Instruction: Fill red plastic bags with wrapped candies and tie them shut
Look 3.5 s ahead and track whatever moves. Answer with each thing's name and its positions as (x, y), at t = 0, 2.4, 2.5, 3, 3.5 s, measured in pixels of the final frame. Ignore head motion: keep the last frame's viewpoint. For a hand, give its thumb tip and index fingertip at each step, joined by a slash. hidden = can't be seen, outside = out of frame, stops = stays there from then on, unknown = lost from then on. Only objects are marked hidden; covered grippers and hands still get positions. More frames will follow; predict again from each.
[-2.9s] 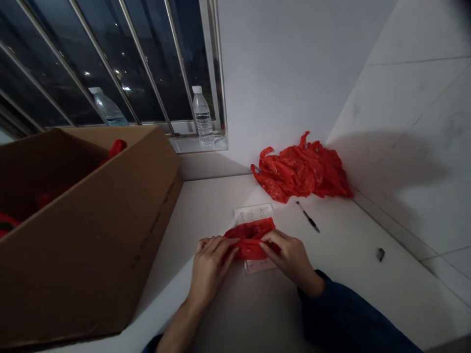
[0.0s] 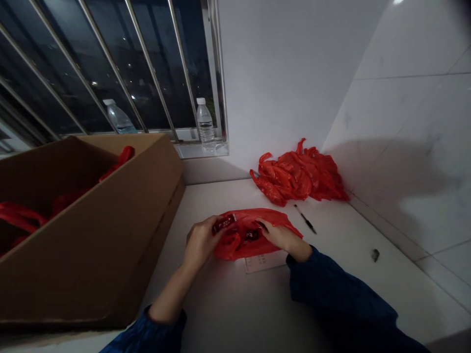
red plastic bag: (254, 233) (246, 238) (247, 238) stops
red and gold wrapped candies: (251, 234) (242, 234) (241, 235) (241, 235) (240, 239)
left hand: (226, 228)/(226, 220) (227, 256)/(228, 240) (232, 254)/(231, 235) (233, 239)/(238, 231) (231, 238)/(238, 223)
right hand: (262, 228)/(252, 220) (250, 228)/(246, 239) (247, 225)/(246, 233) (241, 228)/(242, 229) (243, 226)/(244, 230)

